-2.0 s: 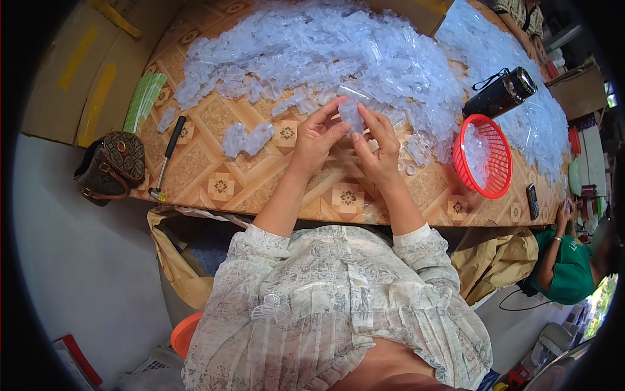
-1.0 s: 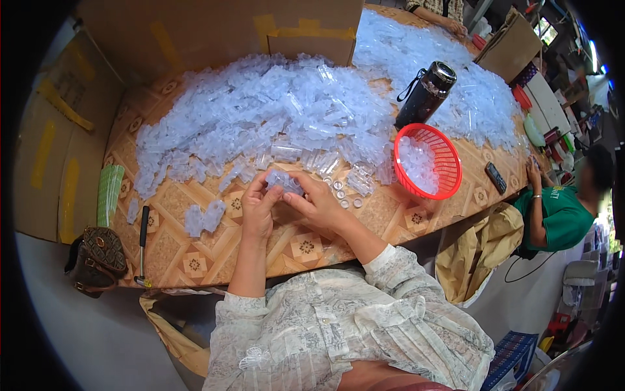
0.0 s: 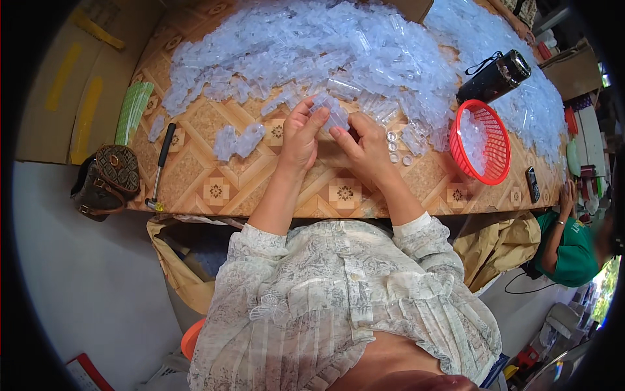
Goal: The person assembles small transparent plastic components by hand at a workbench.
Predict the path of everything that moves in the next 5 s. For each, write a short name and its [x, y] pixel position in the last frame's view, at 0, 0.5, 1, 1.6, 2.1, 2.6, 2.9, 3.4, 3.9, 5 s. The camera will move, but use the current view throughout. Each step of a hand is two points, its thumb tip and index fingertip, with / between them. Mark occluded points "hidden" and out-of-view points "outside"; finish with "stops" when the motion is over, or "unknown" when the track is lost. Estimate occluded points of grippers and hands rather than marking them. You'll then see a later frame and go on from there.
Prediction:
clear plastic casing: [330, 112] [319, 110] [320, 115] [329, 110] [351, 124] [349, 126] [351, 129] [352, 131] [348, 128] [347, 136]
small clear plastic ring: hidden hidden [382, 134] [344, 133] [345, 137] [346, 140] [346, 140] hidden hidden hidden
left hand: [324, 111]/[324, 96] [301, 101]/[314, 99] [301, 98]/[329, 105] [313, 104]/[332, 106] [351, 129]/[349, 109] [341, 137]/[341, 118] [344, 137]/[344, 116] [342, 143]/[346, 120] [340, 137]/[344, 115] [335, 143]/[340, 125]
right hand: [332, 132]/[346, 131] [368, 110]/[366, 107] [378, 135]/[386, 133] [346, 138]/[347, 132] [363, 113]/[362, 95] [354, 131]/[351, 109] [357, 134]/[356, 110] [359, 138]/[354, 116] [356, 134]/[353, 112] [353, 142]/[347, 121]

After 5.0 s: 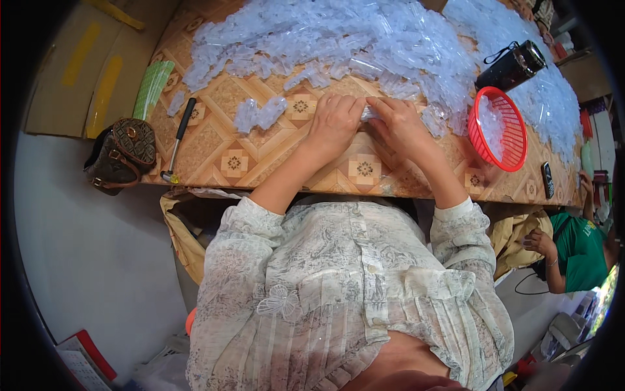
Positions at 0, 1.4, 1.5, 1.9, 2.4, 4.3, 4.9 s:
clear plastic casing: [369, 112] hidden hidden hidden [287, 109] stops
clear plastic casing: hidden [334, 74] [335, 73] [338, 72] [348, 84] [367, 88] [366, 91]
clear plastic half shell: hidden hidden hidden [365, 91] [380, 84] hidden hidden
left hand: [356, 119]/[362, 102] [323, 63]/[329, 63] [321, 63]/[326, 61] [318, 68]/[326, 67] [329, 73]/[339, 75] [360, 92]/[359, 69] [362, 100]/[360, 74]
right hand: [374, 120]/[369, 99] [342, 97]/[361, 85] [343, 97]/[363, 83] [373, 103]/[379, 84] [378, 102]/[394, 78] [364, 105]/[373, 76] [368, 109]/[371, 79]

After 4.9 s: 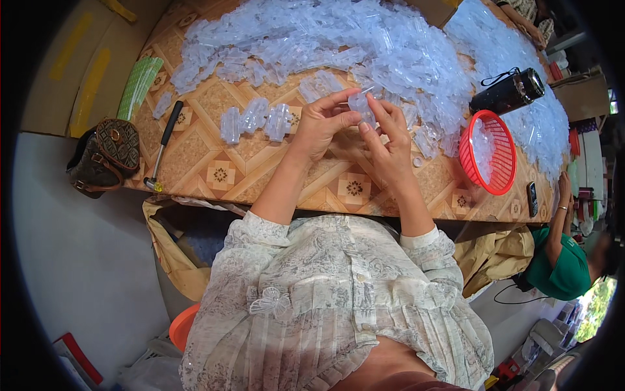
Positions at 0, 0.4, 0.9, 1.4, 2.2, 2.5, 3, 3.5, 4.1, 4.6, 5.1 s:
clear plastic casing: [362, 109] [365, 108] [356, 113] [360, 115] [346, 107] [346, 104] [355, 115] [356, 122] [358, 124] [357, 128] [347, 125]
small clear plastic ring: hidden hidden hidden hidden [370, 129] [353, 132] [355, 133] [355, 133] hidden hidden hidden
left hand: [357, 119]/[357, 91] [353, 106]/[355, 94] [347, 106]/[351, 93] [355, 114]/[356, 94] [333, 97]/[348, 90] [339, 103]/[347, 89] [350, 127]/[352, 101] [344, 129]/[351, 107] [344, 132]/[354, 109] [344, 133]/[351, 119] [341, 139]/[338, 113]
right hand: [362, 128]/[368, 98] [361, 123]/[370, 97] [353, 127]/[369, 103] [357, 131]/[370, 111] [371, 132]/[374, 128] [367, 131]/[370, 123] [365, 124]/[360, 101] [365, 131]/[360, 107] [365, 134]/[360, 109] [360, 140]/[358, 118] [362, 127]/[363, 102]

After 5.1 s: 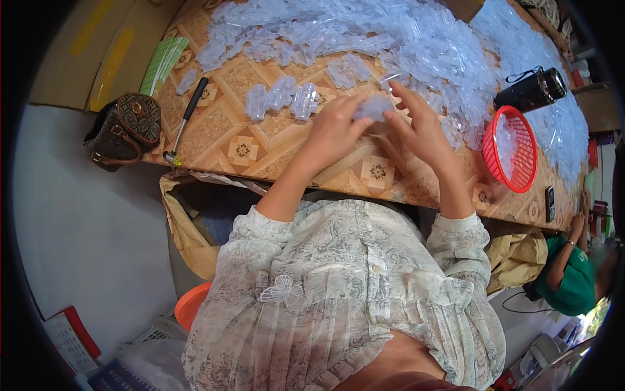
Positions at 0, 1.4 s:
left hand: [367, 122]/[365, 96] [345, 87]/[339, 62]
right hand: [389, 111]/[391, 87] [420, 102]/[405, 89]

